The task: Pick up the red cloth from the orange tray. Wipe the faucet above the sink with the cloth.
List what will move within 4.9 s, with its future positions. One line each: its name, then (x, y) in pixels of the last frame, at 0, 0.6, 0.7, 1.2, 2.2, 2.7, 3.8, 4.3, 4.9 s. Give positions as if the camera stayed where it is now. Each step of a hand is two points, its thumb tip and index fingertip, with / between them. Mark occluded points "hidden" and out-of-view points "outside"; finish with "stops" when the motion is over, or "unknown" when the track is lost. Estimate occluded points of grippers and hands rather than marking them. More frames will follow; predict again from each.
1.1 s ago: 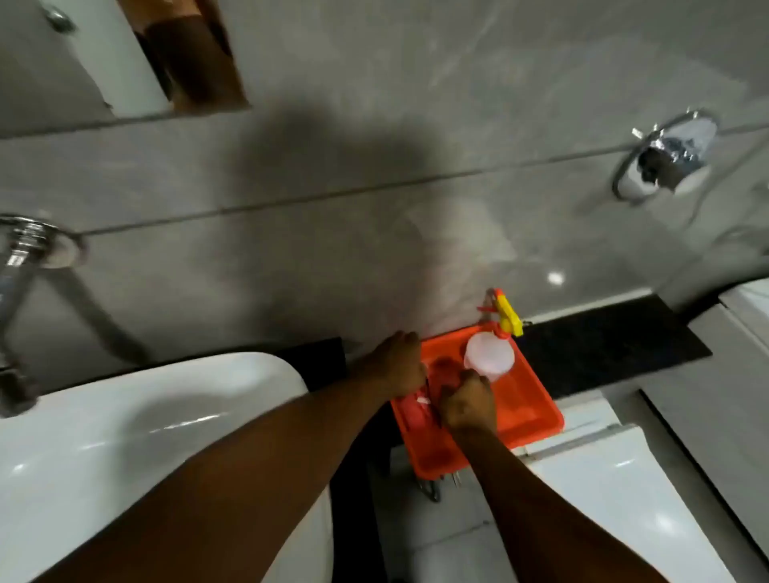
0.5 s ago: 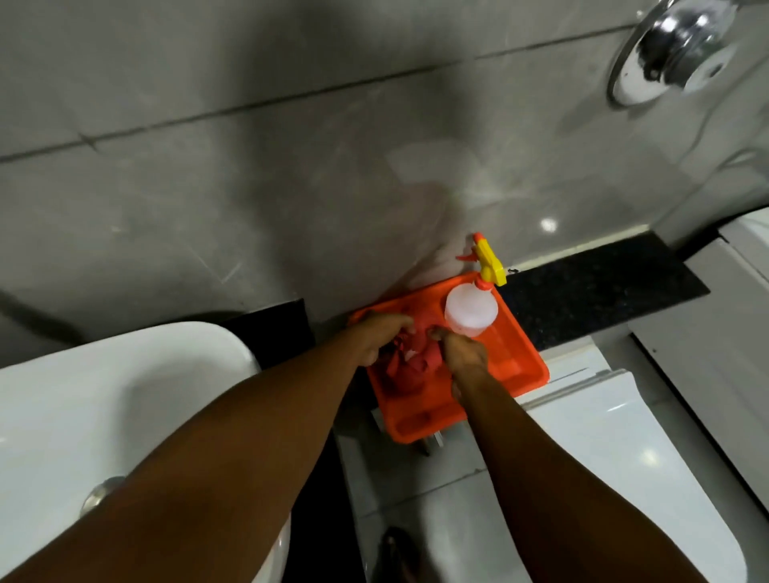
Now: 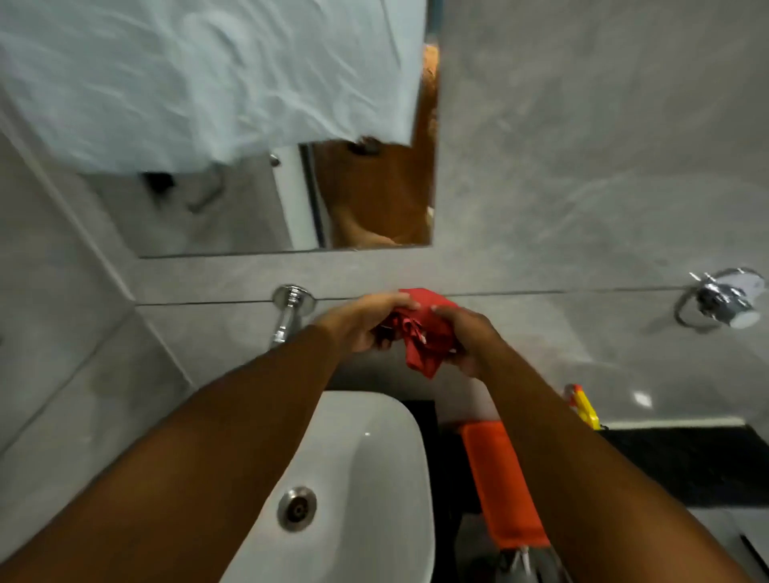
red cloth: (423, 329) (289, 322) (297, 324) (305, 325) (299, 331) (284, 371) (288, 326) (280, 388) (298, 428)
left hand: (410, 306)/(399, 315) (271, 304)/(241, 282) (284, 310)/(267, 297) (301, 302)/(291, 300) (305, 326)/(274, 306) (249, 347)/(268, 343) (279, 297)/(295, 307) (262, 357)/(295, 369) (287, 417)/(312, 415)
right hand: (419, 309)/(423, 306) (300, 302)/(315, 296) (316, 289)/(323, 277) (355, 250)/(366, 207) (352, 252)/(361, 207) (352, 252)/(362, 207) (351, 254)/(362, 210) (353, 253)/(368, 208) (314, 419)/(325, 413)

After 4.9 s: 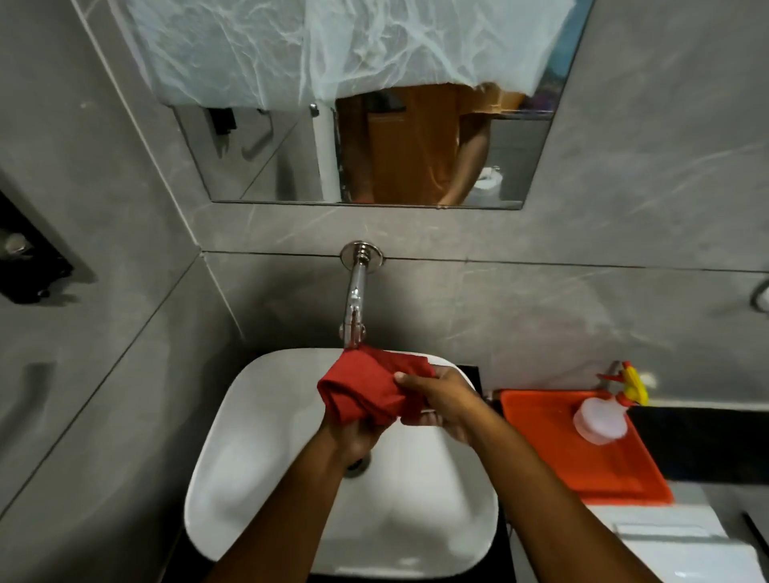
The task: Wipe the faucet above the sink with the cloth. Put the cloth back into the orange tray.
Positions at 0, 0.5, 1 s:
red cloth: (373, 385) (522, 388) (545, 437)
left hand: (362, 373)/(382, 373) (519, 378)/(516, 373) (546, 430)/(537, 414)
right hand: (393, 378)/(398, 372) (536, 407)/(536, 405) (558, 446)/(551, 447)

